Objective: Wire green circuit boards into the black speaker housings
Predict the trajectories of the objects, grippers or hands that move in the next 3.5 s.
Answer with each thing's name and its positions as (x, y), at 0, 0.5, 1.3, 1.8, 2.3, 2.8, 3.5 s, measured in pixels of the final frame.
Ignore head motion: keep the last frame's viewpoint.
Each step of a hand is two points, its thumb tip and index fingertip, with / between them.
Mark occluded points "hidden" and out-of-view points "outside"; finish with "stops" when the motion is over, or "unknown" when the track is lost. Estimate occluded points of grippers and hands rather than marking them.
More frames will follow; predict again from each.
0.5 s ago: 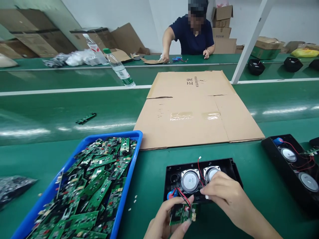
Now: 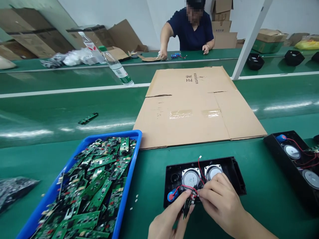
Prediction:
green circuit board: hidden (191, 200) (191, 204) (183, 198) (178, 194) (187, 189) (191, 190)
right hand: (202, 192)/(198, 198) (202, 193)/(198, 197) (203, 191)/(194, 186) (197, 178)/(194, 165) (208, 173)/(209, 175) (205, 183)/(203, 191) (205, 183)/(203, 193)

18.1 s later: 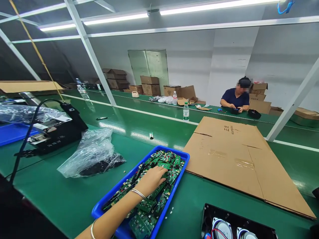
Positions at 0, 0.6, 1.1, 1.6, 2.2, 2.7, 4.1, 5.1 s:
green circuit board: hidden (180, 221) outside outside outside outside outside outside
left hand: (164, 176)/(166, 173) (177, 211)/(181, 204) (196, 233)/(199, 220) outside outside outside outside outside

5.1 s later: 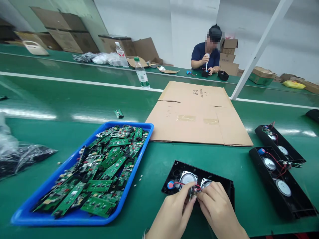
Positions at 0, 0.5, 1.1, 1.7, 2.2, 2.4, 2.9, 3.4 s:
green circuit board: (192, 194) (190, 201) (190, 194) (190, 198) (188, 194) (188, 193) (188, 193) (190, 198)
left hand: (195, 197)/(200, 185) (193, 203)/(203, 193) (195, 198)/(196, 188) (191, 204)/(199, 192) (188, 195)/(193, 188) (190, 194)/(195, 188) (190, 193)/(197, 190) (191, 197)/(201, 191)
right hand: (201, 195)/(196, 203) (198, 198)/(193, 193) (213, 196)/(206, 203) (208, 191)/(204, 194) (202, 191)/(198, 195) (201, 192)/(195, 197) (198, 194)/(195, 203) (198, 193)/(192, 191)

